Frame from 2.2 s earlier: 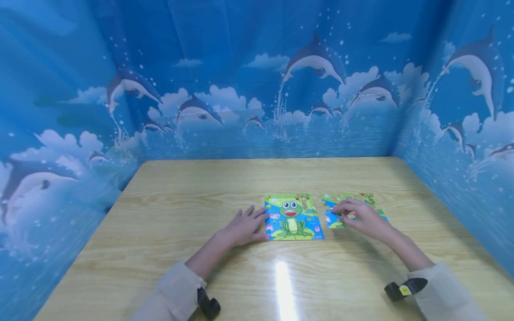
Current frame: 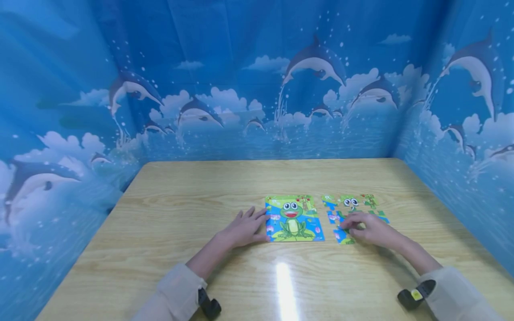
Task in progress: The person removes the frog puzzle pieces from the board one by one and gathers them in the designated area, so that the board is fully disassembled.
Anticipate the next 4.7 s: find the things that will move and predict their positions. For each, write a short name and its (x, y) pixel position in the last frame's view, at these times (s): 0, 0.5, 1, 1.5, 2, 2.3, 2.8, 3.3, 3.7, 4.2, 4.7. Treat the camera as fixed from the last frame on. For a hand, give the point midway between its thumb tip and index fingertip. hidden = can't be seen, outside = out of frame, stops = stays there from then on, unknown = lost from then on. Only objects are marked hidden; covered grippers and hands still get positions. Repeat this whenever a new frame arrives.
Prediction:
green frog belly puzzle piece: (293, 230) (293, 230) (293, 230) (293, 230) (294, 228) (296, 228) (300, 227) (302, 227) (297, 226) (296, 227) (310, 223)
right hand: (344, 229) (317, 218) (297, 222) (295, 230) (294, 230) (296, 228) (298, 229) (298, 229) (299, 227) (299, 227) (314, 223)

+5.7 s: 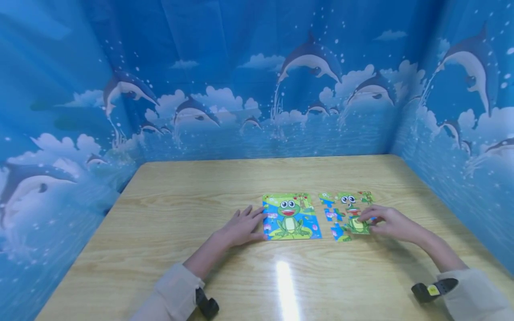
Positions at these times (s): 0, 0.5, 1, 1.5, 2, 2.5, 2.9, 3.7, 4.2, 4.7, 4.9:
right hand: (363, 226) (368, 232) (368, 232) (368, 232) (368, 231) (364, 221) (335, 219) (307, 223) (307, 228) stops

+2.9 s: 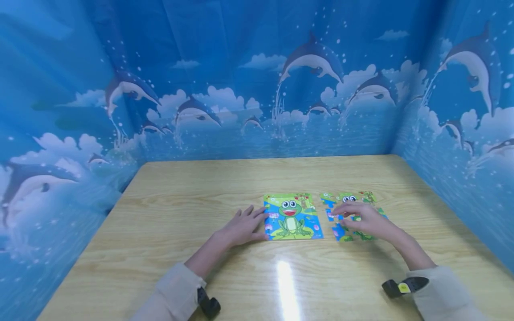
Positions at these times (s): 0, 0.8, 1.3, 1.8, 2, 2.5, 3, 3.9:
blue corner puzzle piece with pink flower: (314, 230) (314, 230) (313, 230) (313, 229) (313, 228) (314, 225) (331, 219) (378, 222)
right hand: (337, 219) (308, 223) (309, 228) (308, 228) (308, 227) (310, 226) (330, 222) (378, 225)

